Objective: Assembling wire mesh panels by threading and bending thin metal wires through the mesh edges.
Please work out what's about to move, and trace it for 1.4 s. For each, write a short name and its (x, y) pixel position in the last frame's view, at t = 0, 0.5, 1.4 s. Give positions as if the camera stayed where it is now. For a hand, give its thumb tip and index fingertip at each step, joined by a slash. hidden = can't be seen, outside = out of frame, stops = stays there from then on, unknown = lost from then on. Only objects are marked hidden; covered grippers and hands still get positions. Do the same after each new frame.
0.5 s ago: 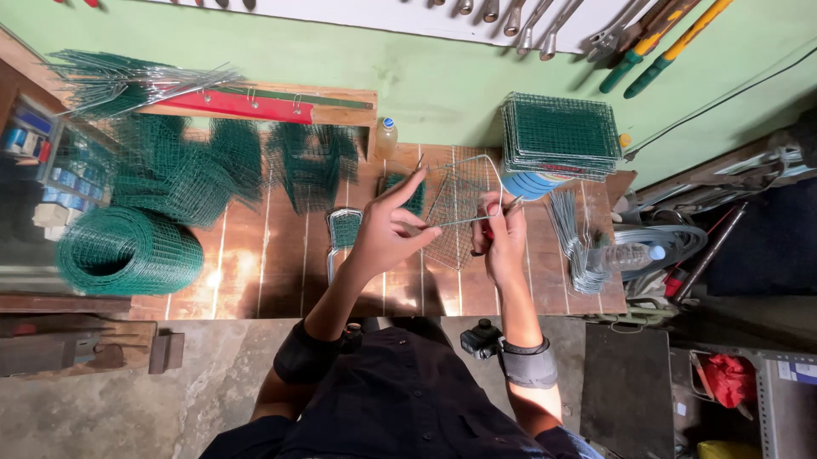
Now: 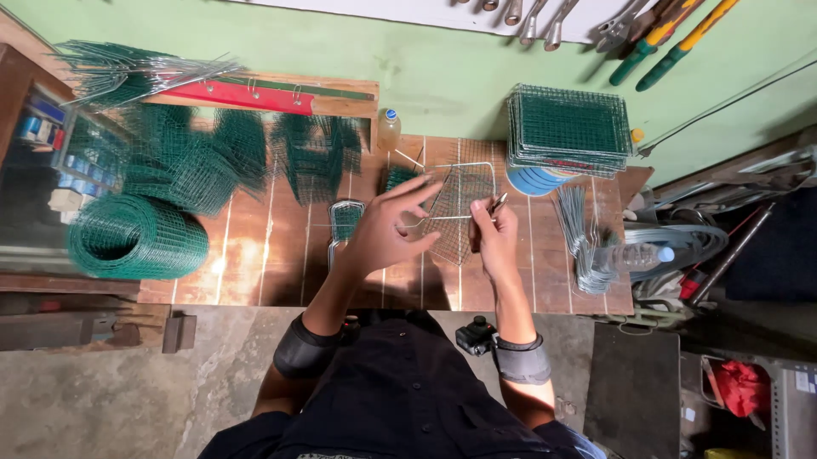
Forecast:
left hand: (435, 235)/(441, 178) (445, 224)/(433, 188) (447, 223)/(438, 219)

